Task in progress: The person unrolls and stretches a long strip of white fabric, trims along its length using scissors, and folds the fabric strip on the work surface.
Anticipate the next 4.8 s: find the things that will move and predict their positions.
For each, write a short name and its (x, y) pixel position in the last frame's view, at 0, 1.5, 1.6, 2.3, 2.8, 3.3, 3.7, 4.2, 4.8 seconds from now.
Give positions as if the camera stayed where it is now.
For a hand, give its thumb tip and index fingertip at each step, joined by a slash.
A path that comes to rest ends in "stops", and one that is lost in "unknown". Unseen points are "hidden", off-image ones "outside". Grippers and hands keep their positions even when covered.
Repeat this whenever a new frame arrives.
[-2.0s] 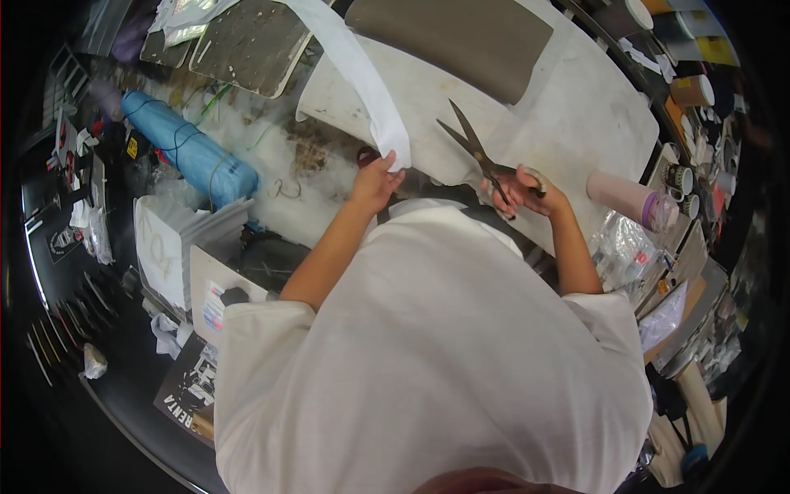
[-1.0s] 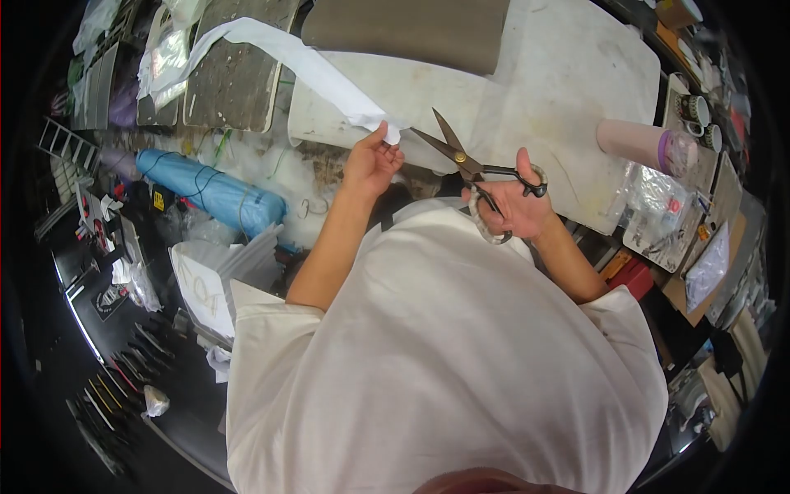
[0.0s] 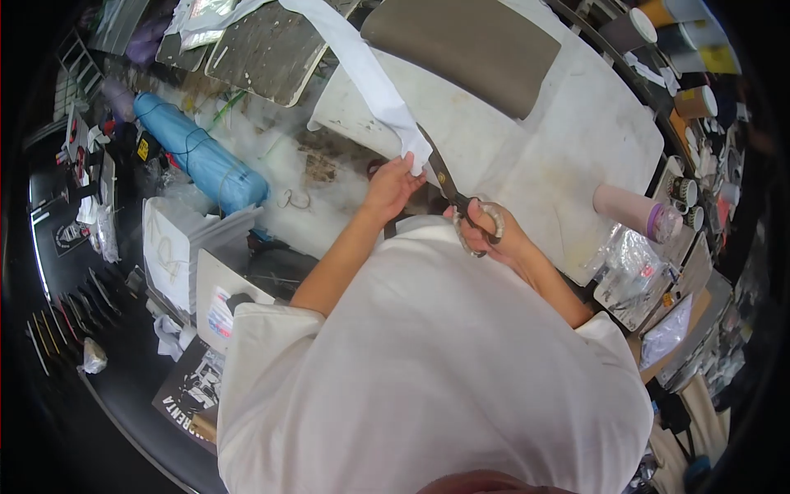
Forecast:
large metal scissors: (449, 189) (427, 175) (423, 171) (401, 149) (378, 126) (368, 103) (355, 87) (337, 54) (370, 68)
long white fabric strip: (347, 52) (357, 57) (350, 55) (340, 57) (333, 51) (323, 44) (333, 40) (332, 41) (346, 55)
left hand: (409, 155)/(417, 158) (418, 172)/(423, 169) (415, 175)/(421, 171) (419, 202)/(422, 192) (418, 213)/(417, 206) (418, 220)/(413, 214) (424, 222)/(418, 212) (426, 231)/(420, 215) (390, 233)/(389, 221)
right hand: (475, 196)/(449, 219) (456, 166)/(430, 201) (450, 166)/(427, 201) (421, 139)/(405, 174) (396, 114)/(384, 151) (379, 92)/(374, 124) (355, 80)/(358, 106) (331, 43)/(346, 70) (378, 55)/(383, 90)

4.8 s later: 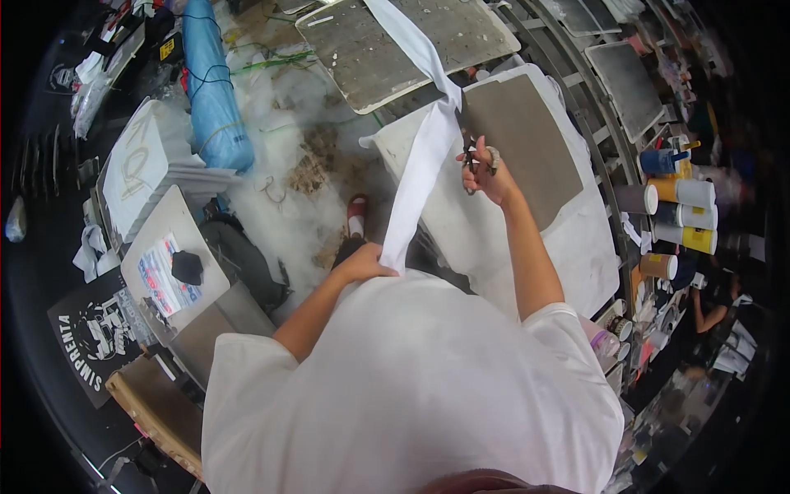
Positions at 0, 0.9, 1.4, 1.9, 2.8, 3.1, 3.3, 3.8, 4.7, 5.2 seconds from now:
large metal scissors: (468, 138) (453, 126) (451, 138) (446, 120) (474, 92) (491, 77) (489, 72) (515, 59) (510, 79) (485, 201)
long white fabric strip: (444, 109) (450, 96) (449, 102) (435, 89) (459, 82) (469, 71) (465, 63) (489, 51) (414, 84) (427, 141)
left hand: (395, 275)/(395, 264) (343, 295)/(346, 288) (330, 296)/(331, 292) (321, 295)/(322, 293) (312, 295)/(308, 297) (310, 307)/(308, 307) (308, 306)/(305, 304) (308, 309)/(307, 307) (333, 210)/(330, 214) outside
right hand: (485, 135)/(462, 160) (475, 124)/(444, 145) (471, 139)/(434, 154) (459, 121)/(432, 138) (495, 90)/(462, 109) (517, 78)/(488, 84) (510, 71)/(487, 73) (541, 55)/(510, 61) (531, 87)/(506, 101) (483, 230)/(499, 209)

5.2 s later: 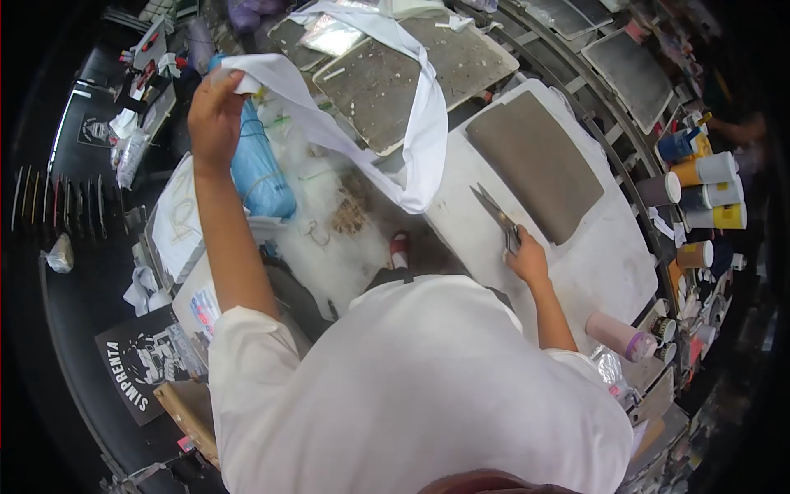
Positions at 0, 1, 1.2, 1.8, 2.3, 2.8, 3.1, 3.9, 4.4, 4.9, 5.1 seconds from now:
long white fabric strip: (422, 173) (417, 37) (419, 117) (533, 152) (550, 196) (560, 170) (511, 142) (444, 130) (481, 124) (468, 124) (447, 115)
short narrow white fabric strip: hidden hidden hidden hidden hidden hidden hidden (515, 117) (585, 164) (600, 249) (547, 272)
left hand: (225, 74)/(240, 61) outside outside (510, 93)/(502, 65) (459, 171)/(462, 158) (419, 93)/(418, 89) outside (469, 50)/(483, 39) (476, 64)/(467, 68) (413, 54)/(416, 44) (389, 19)/(381, 23)
right hand: (506, 248)/(519, 226) (503, 72)/(499, 64) (570, 65)/(560, 56) (682, 173)/(639, 147) (746, 280)/(738, 273) (752, 290)/(761, 260) (708, 198)/(694, 184) (505, 59)/(508, 53) (630, 191)/(613, 192) (619, 282)/(616, 281) (582, 308)/(583, 309)

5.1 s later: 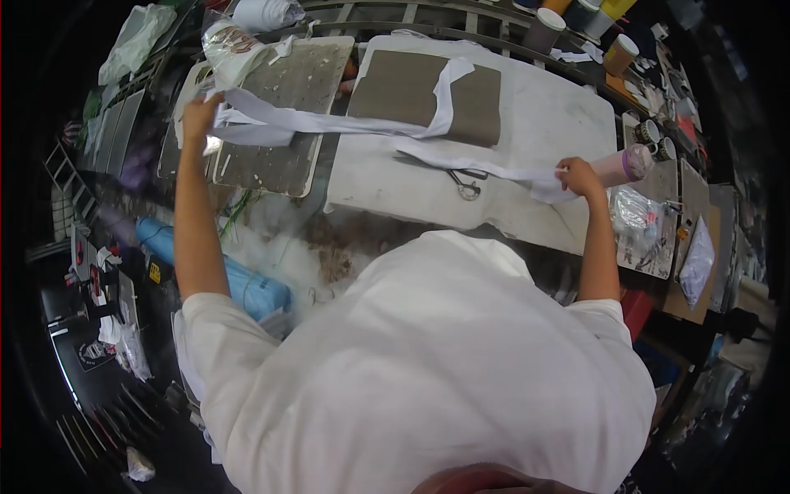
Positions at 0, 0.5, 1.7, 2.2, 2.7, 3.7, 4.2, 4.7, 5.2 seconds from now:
large metal scissors: (452, 173) (452, 173) (452, 173) (452, 173) (452, 173) (452, 173) (445, 173) (438, 160) (438, 160)
long white fabric strip: (321, 123) (287, 97) (304, 99) (308, 133) (290, 116) (346, 143) (343, 142) (342, 149) (310, 139)
short narrow white fabric strip: (500, 170) (468, 164) (468, 164) (468, 164) (468, 164) (468, 164) (468, 164) (519, 173) (493, 158)
left hand: (220, 94)/(218, 101) (176, 70)/(180, 79) (168, 140)/(167, 148) (190, 132)/(183, 138) (274, 152)/(279, 149) (435, 212)/(438, 210) (458, 215)/(457, 217) (476, 213)/(475, 218) (355, 194)/(361, 203)
right hand: (557, 174)/(559, 174) (443, 128)/(437, 106) (532, 94)/(533, 86) (497, 145)/(499, 137) (426, 155)/(421, 142) (470, 182)/(469, 172) (471, 192)/(471, 181) (472, 163)/(472, 148) (442, 202)/(440, 193)

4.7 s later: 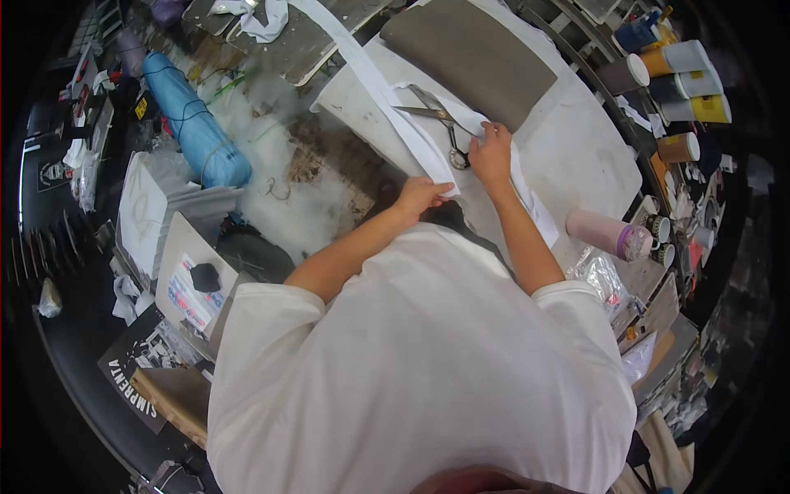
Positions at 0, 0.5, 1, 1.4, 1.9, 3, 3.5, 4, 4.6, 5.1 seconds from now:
long white fabric strip: (354, 57) (333, 34) (310, 11) outside outside outside (276, 28) (275, 25) (303, 38) (333, 67)
short narrow white fabric strip: (516, 175) (502, 150) (502, 150) (502, 150) (502, 150) (502, 150) (502, 150) (502, 150) (502, 150) (512, 154)
left hand: (450, 186)/(447, 190) (345, 106)/(346, 117) (257, 23)/(255, 23) outside (138, 1)/(136, 3) (249, 3)/(253, 12) (227, 17)/(232, 16) (253, 23)/(259, 23) (342, 77)/(354, 79) (417, 155)/(423, 155)
right hand: (475, 137)/(484, 124) (425, 158)/(428, 148) (415, 158)/(426, 150) (410, 147)/(420, 147) (395, 90)/(419, 87) (336, 33)/(348, 27) (392, 71)/(388, 59) (389, 102)/(382, 97) (405, 124)/(400, 107) (472, 128)/(467, 111)

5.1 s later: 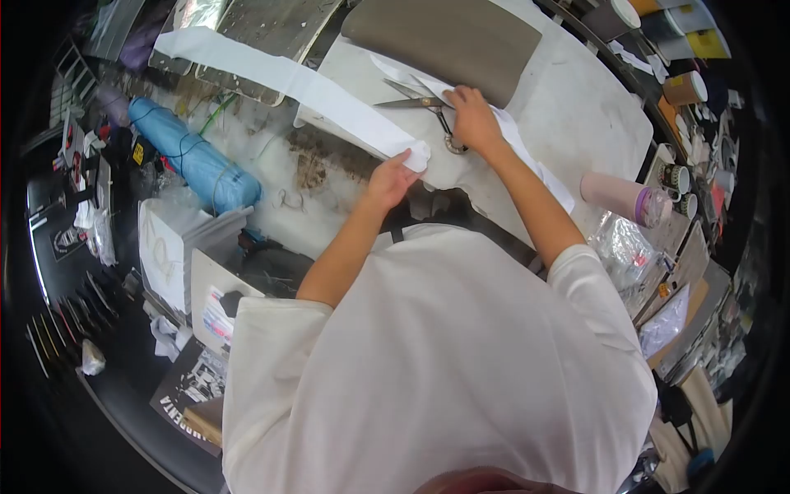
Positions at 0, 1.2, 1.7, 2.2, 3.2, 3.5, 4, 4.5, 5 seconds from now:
large metal scissors: (431, 103) (442, 112) (490, 192) (469, 194) (463, 189) (459, 187) (448, 182) (447, 181) (444, 175)
long white fabric strip: (300, 83) (298, 95) (317, 104) (318, 105) (317, 103) (314, 99) (321, 99) (318, 99) (325, 83)
short narrow white fabric strip: (509, 128) (548, 163) stops
left hand: (407, 151)/(416, 148) (421, 172)/(430, 174) (425, 175)/(427, 177) (425, 177)/(427, 178) (410, 163)/(418, 157) (417, 165)/(420, 158) (417, 164)/(420, 158) (417, 168)/(422, 160) (403, 168)/(402, 166)
right hand: (459, 112)/(450, 94) (462, 146)/(464, 125) (504, 222)/(503, 220) (485, 206)/(490, 217) (478, 216)/(485, 215) (476, 211)/(482, 218) (460, 198)/(468, 210) (459, 206)/(474, 210) (455, 195)/(468, 206)

